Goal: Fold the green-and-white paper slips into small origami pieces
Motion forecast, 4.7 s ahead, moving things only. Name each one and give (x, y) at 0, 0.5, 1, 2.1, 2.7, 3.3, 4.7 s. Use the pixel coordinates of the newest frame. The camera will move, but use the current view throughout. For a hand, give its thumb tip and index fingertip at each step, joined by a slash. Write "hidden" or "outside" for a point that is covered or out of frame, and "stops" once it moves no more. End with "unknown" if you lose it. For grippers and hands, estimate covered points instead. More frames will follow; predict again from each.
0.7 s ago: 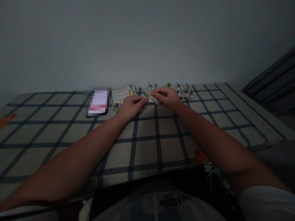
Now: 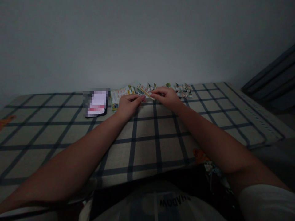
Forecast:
folded green-and-white paper slip: (146, 94) (143, 90) (144, 91) (147, 100) (146, 100) (146, 100) (150, 102)
left hand: (146, 96)/(145, 103) (143, 94)/(143, 100) (145, 95)/(141, 93) (147, 100)/(150, 98) (143, 101)/(147, 92) (146, 96)/(143, 88) (148, 98)/(149, 98)
right hand: (150, 95)/(150, 96) (151, 94)/(150, 95) (152, 99)/(153, 100) (149, 102)/(148, 100) (154, 98)/(148, 96) (154, 99)/(149, 98) (152, 100)/(147, 97)

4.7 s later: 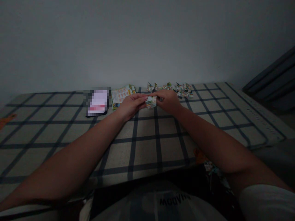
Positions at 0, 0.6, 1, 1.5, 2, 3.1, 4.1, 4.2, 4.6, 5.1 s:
left hand: (149, 97)/(149, 98) (147, 97)/(145, 91) (147, 96)/(147, 97) (149, 99)/(147, 100) (149, 100)/(147, 96) (147, 99)/(145, 100) stops
right hand: (152, 100)/(147, 97) (150, 97)/(149, 97) (149, 97)/(150, 99) (148, 97)/(151, 99) (151, 99)/(151, 99) (152, 102)/(149, 103) (154, 102)/(146, 102) (155, 102)/(146, 99) (157, 100)/(147, 97) (157, 100)/(147, 97)

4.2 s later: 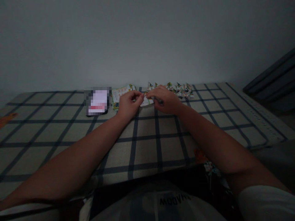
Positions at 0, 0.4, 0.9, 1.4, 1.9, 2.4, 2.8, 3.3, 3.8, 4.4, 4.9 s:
right hand: (155, 101)/(146, 99) (158, 100)/(148, 97) (158, 100)/(147, 97) (149, 97)/(153, 99) (152, 96)/(153, 97) (153, 98)/(150, 98) (152, 100)/(150, 101) (152, 101)/(146, 100) (152, 101)/(149, 102) stops

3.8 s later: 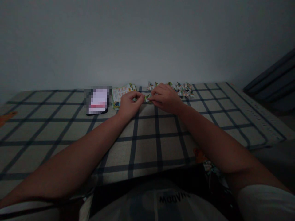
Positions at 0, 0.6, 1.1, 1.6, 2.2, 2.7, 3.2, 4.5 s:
left hand: (143, 96)/(144, 100) (143, 96)/(143, 99) (144, 97)/(145, 100) (149, 98)/(146, 96) (149, 97)/(147, 93) (149, 97)/(149, 99) (150, 98)/(145, 98) (146, 94)/(145, 96)
right hand: (152, 100)/(149, 101) (152, 100)/(149, 101) (152, 101)/(149, 101) (151, 98)/(151, 96) (151, 97)/(151, 98) (151, 97)/(151, 95) (151, 96)/(151, 93) (150, 100)/(152, 100)

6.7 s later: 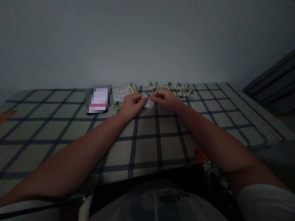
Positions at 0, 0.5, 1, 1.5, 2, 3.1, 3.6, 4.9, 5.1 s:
folded green-and-white paper slip: (149, 101) (149, 103) (149, 94) (148, 97) (148, 97) (150, 98) (151, 100) (149, 97) (150, 97)
left hand: (149, 98)/(145, 105) (148, 97)/(147, 101) (147, 92)/(145, 93) (146, 92)/(144, 97) (149, 97)/(143, 94) (151, 98)/(151, 96) (153, 100)/(153, 96) (152, 101)/(150, 91) (152, 100)/(150, 90)

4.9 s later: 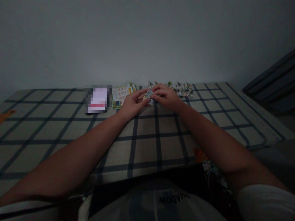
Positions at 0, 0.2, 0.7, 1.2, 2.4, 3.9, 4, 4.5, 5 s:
left hand: (151, 101)/(150, 91) (151, 100)/(150, 90) (152, 100)/(152, 91) (151, 98)/(151, 94) (149, 99)/(148, 102) (151, 98)/(148, 93) (150, 98)/(148, 93) (149, 96)/(149, 93) (148, 95)/(147, 91)
right hand: (151, 98)/(150, 99) (150, 97)/(151, 98) (151, 96)/(152, 99) (150, 95)/(152, 94) (149, 97)/(150, 97) (154, 88)/(155, 91) (154, 88)/(155, 91) (155, 87)/(154, 90) (153, 97)/(152, 94)

